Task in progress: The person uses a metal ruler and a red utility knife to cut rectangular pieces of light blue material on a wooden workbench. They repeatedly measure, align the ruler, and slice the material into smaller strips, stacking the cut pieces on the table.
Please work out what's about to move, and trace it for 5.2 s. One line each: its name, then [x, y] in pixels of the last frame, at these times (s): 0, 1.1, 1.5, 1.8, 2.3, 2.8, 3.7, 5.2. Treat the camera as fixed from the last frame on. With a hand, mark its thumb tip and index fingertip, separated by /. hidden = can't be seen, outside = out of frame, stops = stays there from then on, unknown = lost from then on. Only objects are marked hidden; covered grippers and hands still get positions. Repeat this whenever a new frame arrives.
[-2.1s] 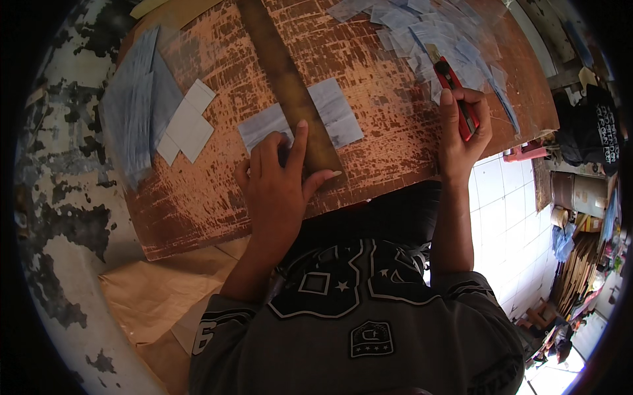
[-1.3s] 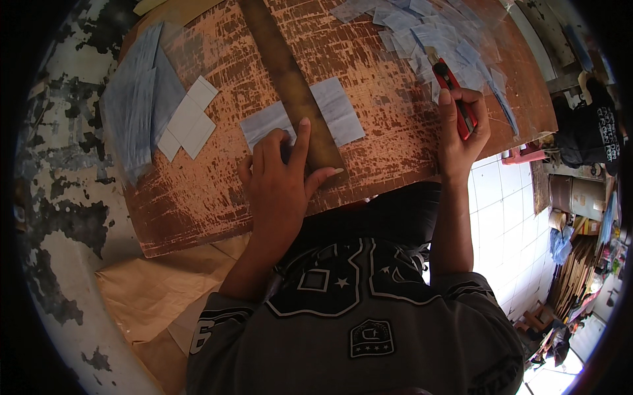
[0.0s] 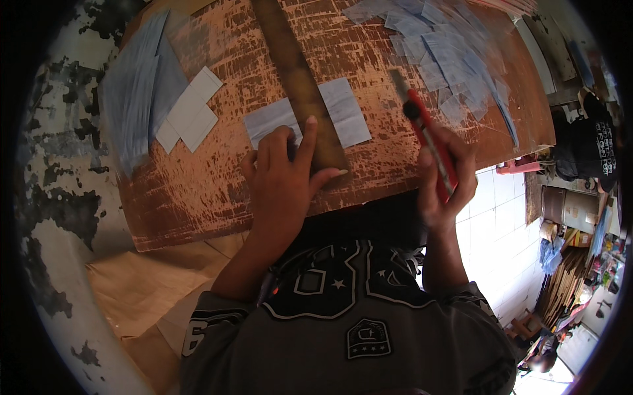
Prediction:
red utility knife: [428, 138] [368, 170] [367, 176] [371, 191] [386, 185] [371, 171] [377, 201] [407, 95]
left hand: [336, 174]/[314, 123] [336, 173]/[316, 122] [337, 172]/[316, 122] [338, 170]/[315, 121] [336, 170]/[312, 121] [335, 172]/[315, 120] [337, 172]/[313, 122] [324, 186]/[308, 132]
right hand: [424, 150]/[435, 132] [376, 185]/[368, 164] [376, 190]/[367, 172] [379, 208]/[371, 192] [391, 200]/[387, 184] [379, 183]/[371, 165] [385, 217]/[379, 201] [386, 127]/[395, 97]

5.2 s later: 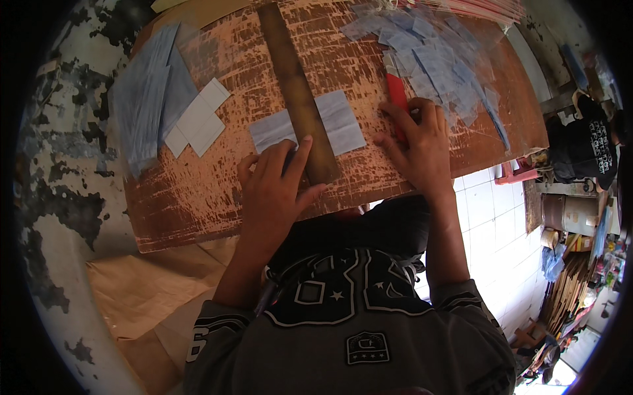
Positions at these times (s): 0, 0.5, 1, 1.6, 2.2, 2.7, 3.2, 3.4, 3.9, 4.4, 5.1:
long brownish metal ruler: [297, 93] [293, 94] [288, 90] [293, 90] [356, 33] [364, 27] stops
red utility knife: [399, 105] [400, 104] [400, 104] [400, 104] [400, 104] [400, 104] [429, 104] [435, 115] [432, 121] [437, 122] [439, 135]
left hand: [322, 192]/[308, 140] [318, 187]/[309, 141] [313, 189]/[308, 141] [310, 195]/[302, 138] [315, 189]/[304, 147] [311, 180]/[302, 146] [310, 173]/[303, 145] [311, 171]/[304, 144] [308, 168]/[300, 143] stops
right hand: [380, 135]/[388, 108] [346, 170]/[352, 146] [322, 180]/[335, 147] [319, 175]/[338, 130] [444, 79]/[457, 55] [404, 104]/[419, 89] [426, 108]/[423, 94] [441, 117]/[426, 101] [431, 114]/[420, 108] [439, 114]/[424, 105] [457, 113]/[433, 110]

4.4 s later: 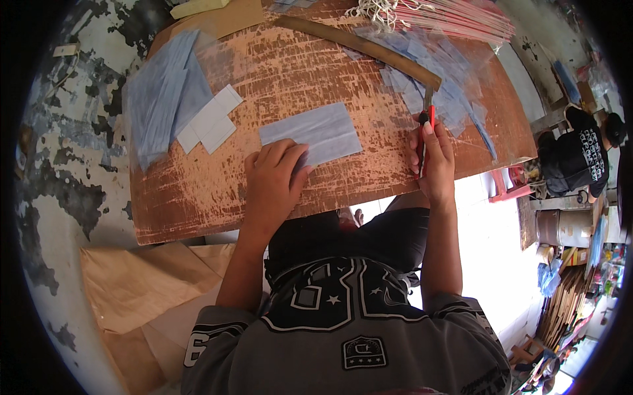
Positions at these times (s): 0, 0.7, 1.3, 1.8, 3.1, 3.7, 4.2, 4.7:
red utility knife: [426, 131] [428, 143] [433, 141] [427, 135] [389, 124] [395, 127] [396, 135] [391, 160]
rectangular light blue plastic sheet stack: [312, 136] [312, 136] [312, 136] [312, 136] [310, 142] [309, 141] [309, 142] [301, 151]
left hand: [309, 170]/[304, 149] [307, 171]/[302, 148] [308, 174]/[301, 149] [307, 166]/[298, 139] [247, 157]/[246, 141] [237, 161]/[245, 143] [227, 148]/[240, 133] [233, 125]/[244, 116]
right hand: [428, 125]/[415, 118] [445, 124]/[424, 123] [451, 124]/[425, 139] [424, 126]/[416, 126] [375, 124]/[375, 117] [383, 122]/[384, 119] [385, 129]/[382, 124] [380, 159]/[379, 150]

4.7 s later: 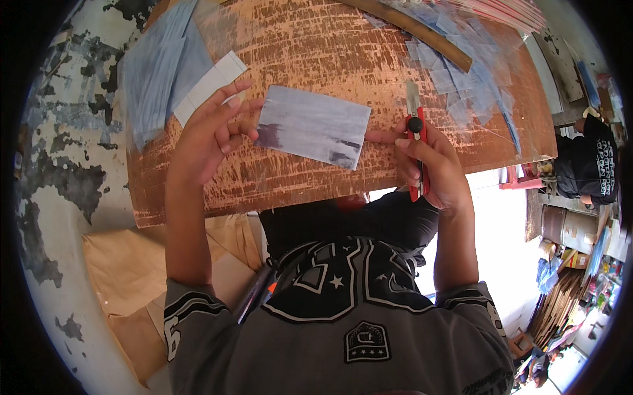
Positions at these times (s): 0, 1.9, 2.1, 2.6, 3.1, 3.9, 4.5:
red utility knife: [416, 145] [387, 150] [381, 152] [381, 149] [381, 150] [384, 150] [389, 155]
left hand: [234, 97]/[248, 85] [357, 126]/[371, 114] stops
right hand: [403, 141]/[402, 131] [386, 164]/[376, 138] [380, 164]/[372, 143] [380, 163]/[371, 143] [379, 162]/[371, 144] [382, 163]/[377, 146] [384, 167]/[380, 147]

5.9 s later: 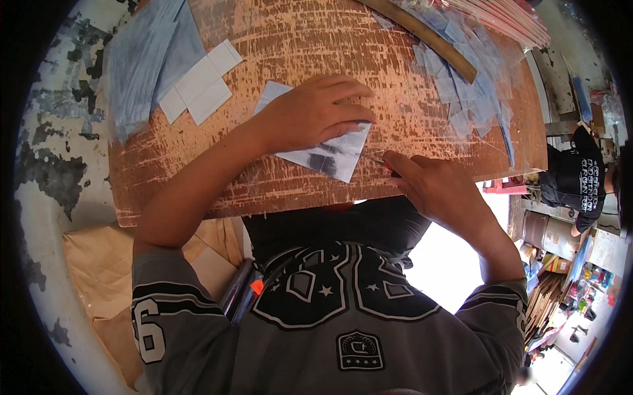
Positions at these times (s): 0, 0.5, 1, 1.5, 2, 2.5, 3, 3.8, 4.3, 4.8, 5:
red utility knife: [402, 172] [405, 176] [440, 168] [425, 165] [413, 162] [413, 160] [413, 149] [403, 126] [430, 89] [427, 84] [427, 84]
rectangular light blue plastic sheet stack: [312, 130] [311, 131] [310, 131] [314, 132] [309, 132] [307, 128] [307, 123] [293, 111] [310, 64] [319, 66] [316, 66]
left hand: [352, 130]/[372, 118] [353, 129]/[371, 118] [352, 123]/[372, 109] [342, 87]/[359, 80] [303, 34]/[336, 32] [238, 99]/[248, 90] [243, 106]/[250, 96] [232, 112]/[234, 108] [232, 76]/[232, 65] [240, 75]/[243, 65] [240, 78]/[241, 68]
right hand: [397, 184]/[390, 159] [399, 188]/[393, 161] [430, 177]/[431, 147] [426, 146]/[410, 130] [414, 143]/[397, 129] [416, 140]/[397, 127] [414, 130]/[398, 117] [403, 107]/[389, 91] [406, 74]/[395, 72] [396, 70]/[398, 78] [392, 71]/[395, 78]

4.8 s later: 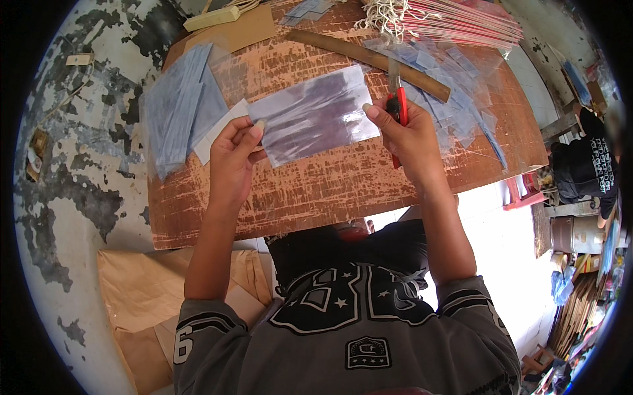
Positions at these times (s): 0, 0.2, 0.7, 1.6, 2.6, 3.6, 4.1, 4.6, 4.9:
red utility knife: [397, 113] [397, 113] [388, 127] [386, 141] [372, 101] [354, 139] [357, 136] [368, 134] [397, 111]
rectangular light blue plastic sheet stack: [315, 115] [313, 115] [310, 138] [312, 140] [318, 141] [311, 151] [309, 148] [312, 147] [318, 146]
left hand: [255, 127]/[257, 119] [255, 129]/[256, 122] [264, 151]/[261, 146] [260, 160]/[257, 149] [271, 152]/[272, 159] [273, 161]/[274, 169] [313, 177]/[312, 161] [329, 177]/[327, 163] [329, 176]/[327, 163]
right hand: [367, 107]/[374, 113] [365, 109]/[372, 114] [362, 133]/[365, 129] [372, 135]/[374, 120] [352, 118]/[368, 121] [350, 146]/[350, 136] [351, 144]/[352, 134] [356, 139]/[357, 130] [388, 116]/[401, 103]

